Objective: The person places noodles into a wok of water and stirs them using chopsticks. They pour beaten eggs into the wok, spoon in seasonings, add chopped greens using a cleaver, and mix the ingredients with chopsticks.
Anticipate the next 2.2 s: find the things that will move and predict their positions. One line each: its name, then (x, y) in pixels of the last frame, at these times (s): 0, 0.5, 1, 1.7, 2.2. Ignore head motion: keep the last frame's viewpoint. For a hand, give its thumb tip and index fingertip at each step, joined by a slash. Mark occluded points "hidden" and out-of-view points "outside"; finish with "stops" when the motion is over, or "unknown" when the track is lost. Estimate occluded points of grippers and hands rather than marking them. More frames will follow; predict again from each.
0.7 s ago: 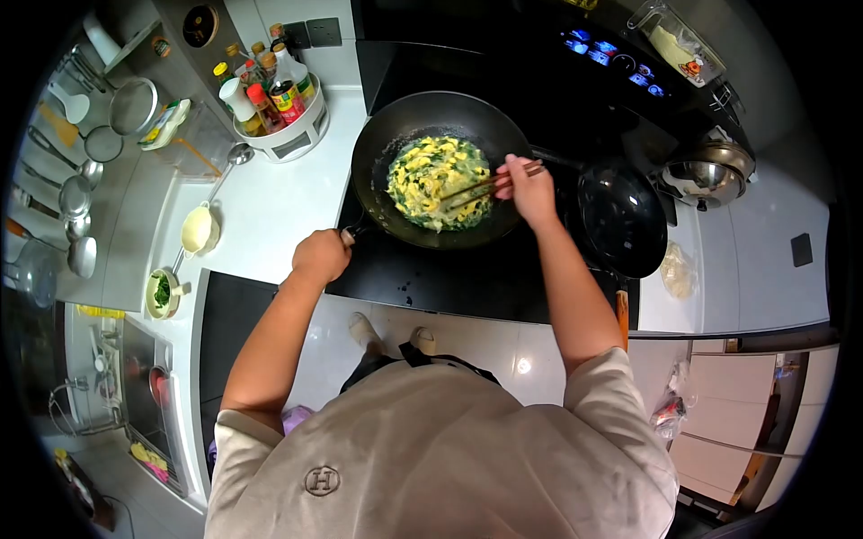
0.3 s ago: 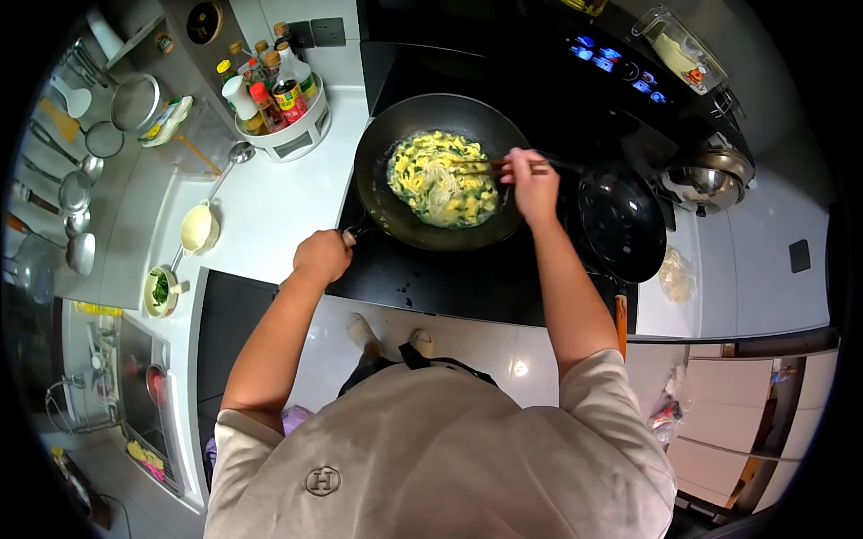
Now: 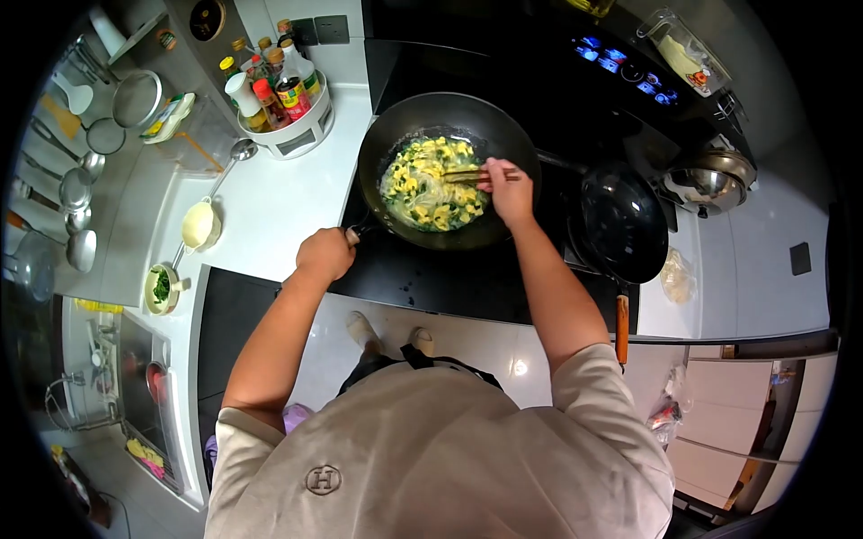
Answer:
black wok with wooden handle: (449, 171) (446, 170) (453, 171) (463, 176) (401, 249)
pair of brown wooden chopsticks: (479, 175) (495, 170) (543, 188) (555, 233) (355, 273)
left hand: (351, 247)/(340, 247) (351, 247)/(339, 247) (350, 249)/(339, 246) (352, 246)/(339, 241) (291, 328)/(258, 299)
right hand: (489, 160)/(483, 168) (497, 152)/(492, 160) (549, 190)/(545, 190) (554, 251)/(557, 247) (365, 271)/(360, 269)

